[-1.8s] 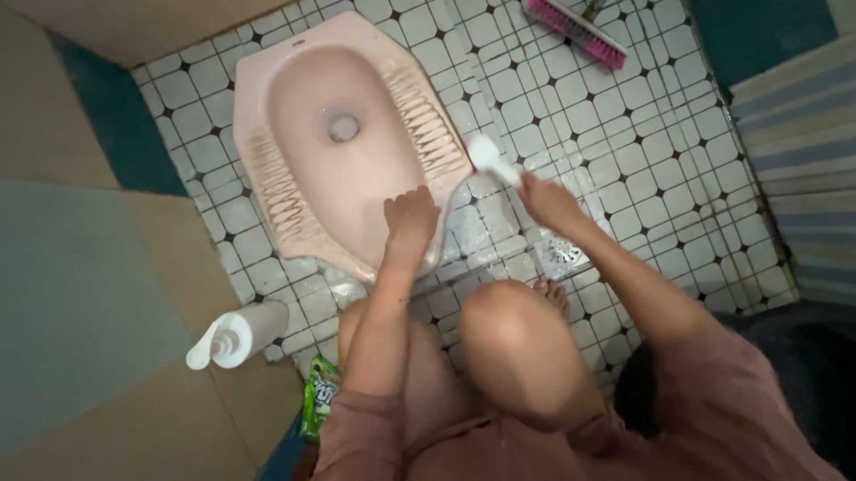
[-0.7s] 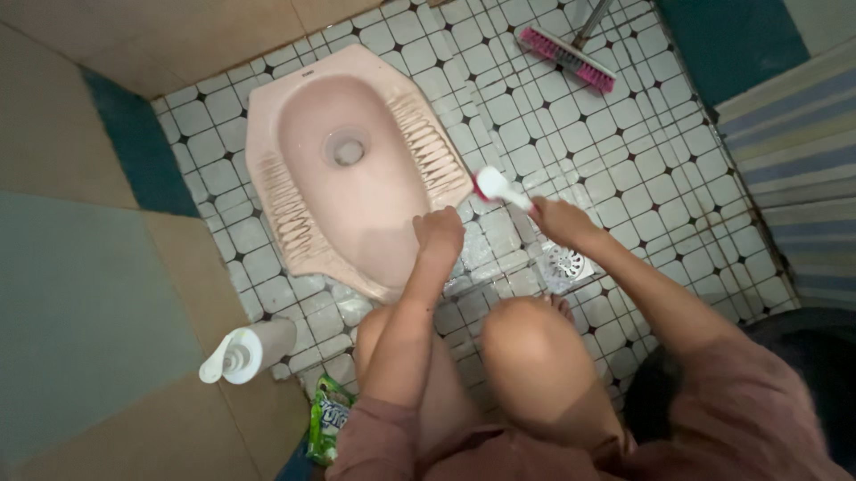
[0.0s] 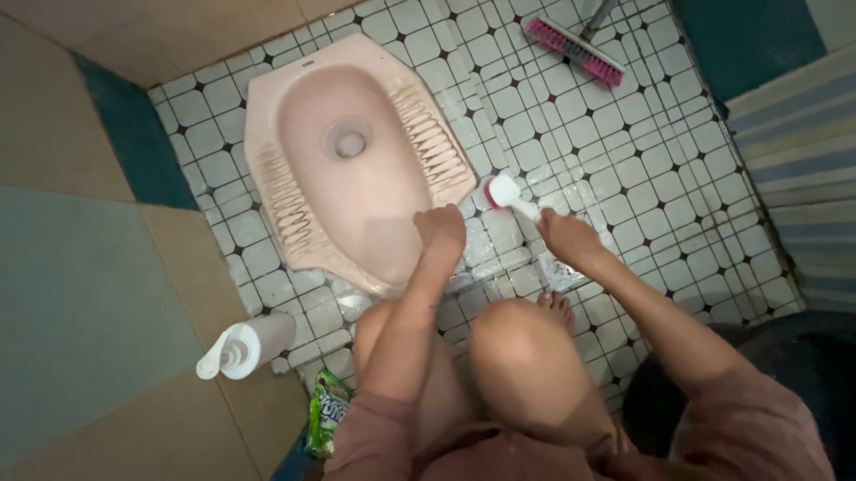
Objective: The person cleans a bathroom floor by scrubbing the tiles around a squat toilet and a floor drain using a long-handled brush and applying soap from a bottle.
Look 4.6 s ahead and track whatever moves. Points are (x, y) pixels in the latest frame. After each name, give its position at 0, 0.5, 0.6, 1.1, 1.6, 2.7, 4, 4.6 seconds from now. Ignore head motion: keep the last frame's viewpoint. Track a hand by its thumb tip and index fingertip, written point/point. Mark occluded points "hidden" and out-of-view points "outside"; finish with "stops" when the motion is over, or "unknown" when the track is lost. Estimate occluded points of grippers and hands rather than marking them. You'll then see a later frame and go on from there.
white and pink hand scrub brush: (523, 207) (507, 173) (529, 214) (508, 198) (457, 117) (468, 116) (542, 244) (560, 220)
left hand: (451, 220)/(453, 224) (462, 215)/(463, 219) (459, 218)/(460, 222) (481, 227)/(478, 224) (484, 250)/(480, 246) (459, 254)/(458, 254) (458, 249)/(454, 251) (464, 266)/(447, 258)
right hand: (540, 222)/(546, 220) (523, 188)/(529, 189) (540, 221)/(550, 221) (521, 217)/(529, 214) (471, 130)/(474, 140) (480, 123)/(481, 132) (559, 263)/(572, 264) (575, 235)/(573, 220)

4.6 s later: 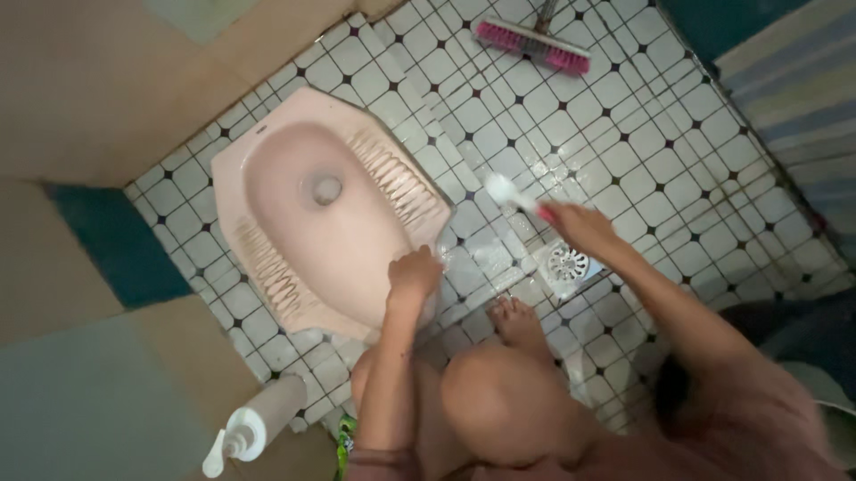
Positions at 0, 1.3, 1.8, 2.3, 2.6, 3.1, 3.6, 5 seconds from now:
white and pink hand scrub brush: (524, 203) (554, 251) (460, 150) (522, 193) (425, 44) (456, 60) (443, 42) outside
left hand: (441, 263)/(426, 258) (445, 264)/(433, 256) (448, 263)/(432, 251) (440, 246)/(428, 240) (432, 206)/(424, 205) (390, 127)/(381, 128) (387, 104)/(380, 105) (441, 50)/(428, 49)
right hand: (540, 214)/(538, 200) (585, 274)/(573, 251) (484, 161)/(487, 154) (552, 198)/(547, 193) (446, 50)/(448, 49) (482, 75)/(471, 68) (457, 66)/(454, 53) outside

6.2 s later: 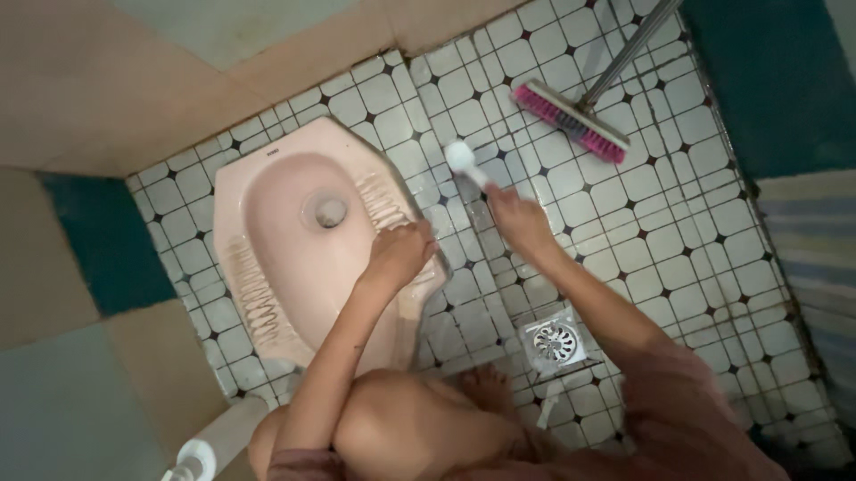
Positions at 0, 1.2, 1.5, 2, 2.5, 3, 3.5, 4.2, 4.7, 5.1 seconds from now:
white and pink hand scrub brush: (477, 176) (453, 73) (448, 68) (479, 134) (447, 75) (505, 195) (523, 236) (520, 249) (457, 117) (506, 225)
left hand: (436, 245)/(423, 239) (421, 254)/(412, 249) (421, 253)/(413, 245) (421, 256)/(413, 247) (424, 256)/(417, 249) (428, 259)/(418, 251) (428, 265)/(420, 258) (420, 275)/(409, 267) stops
right hand: (500, 206)/(494, 187) (485, 80)/(478, 75) (476, 69)/(475, 63) (510, 140)/(503, 132) (475, 87)/(472, 81) (539, 209)/(533, 201) (552, 247)/(543, 233) (551, 264)/(541, 245) (478, 138)/(483, 142) (528, 243)/(527, 227)

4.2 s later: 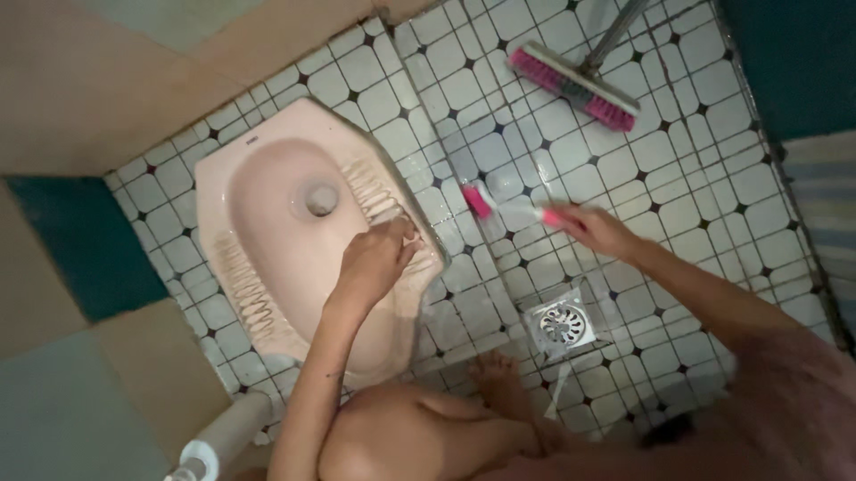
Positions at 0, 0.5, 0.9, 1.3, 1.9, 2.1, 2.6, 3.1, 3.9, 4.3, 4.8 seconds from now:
white and pink hand scrub brush: (523, 210) (450, 67) (507, 185) (463, 112) (448, 52) (455, 70) (442, 40) (511, 185) (482, 139) (547, 302) (494, 276)
left hand: (417, 245)/(406, 237) (415, 244)/(405, 236) (412, 247)/(401, 240) (412, 246)/(402, 239) (415, 252)/(403, 244) (417, 249)/(405, 239) (421, 247)/(411, 237) (415, 247)/(404, 239) (422, 259)/(412, 248) (434, 270)/(425, 259) (443, 292)/(434, 284)
right hand: (556, 225)/(545, 205) (474, 90)/(479, 94) (531, 203)/(529, 186) (489, 135)/(489, 121) (479, 69)/(476, 59) (490, 86)/(486, 71) (479, 55)/(473, 44) (544, 207)/(536, 184) (506, 161)/(503, 145) (582, 330)/(570, 304) (516, 308)/(512, 291)

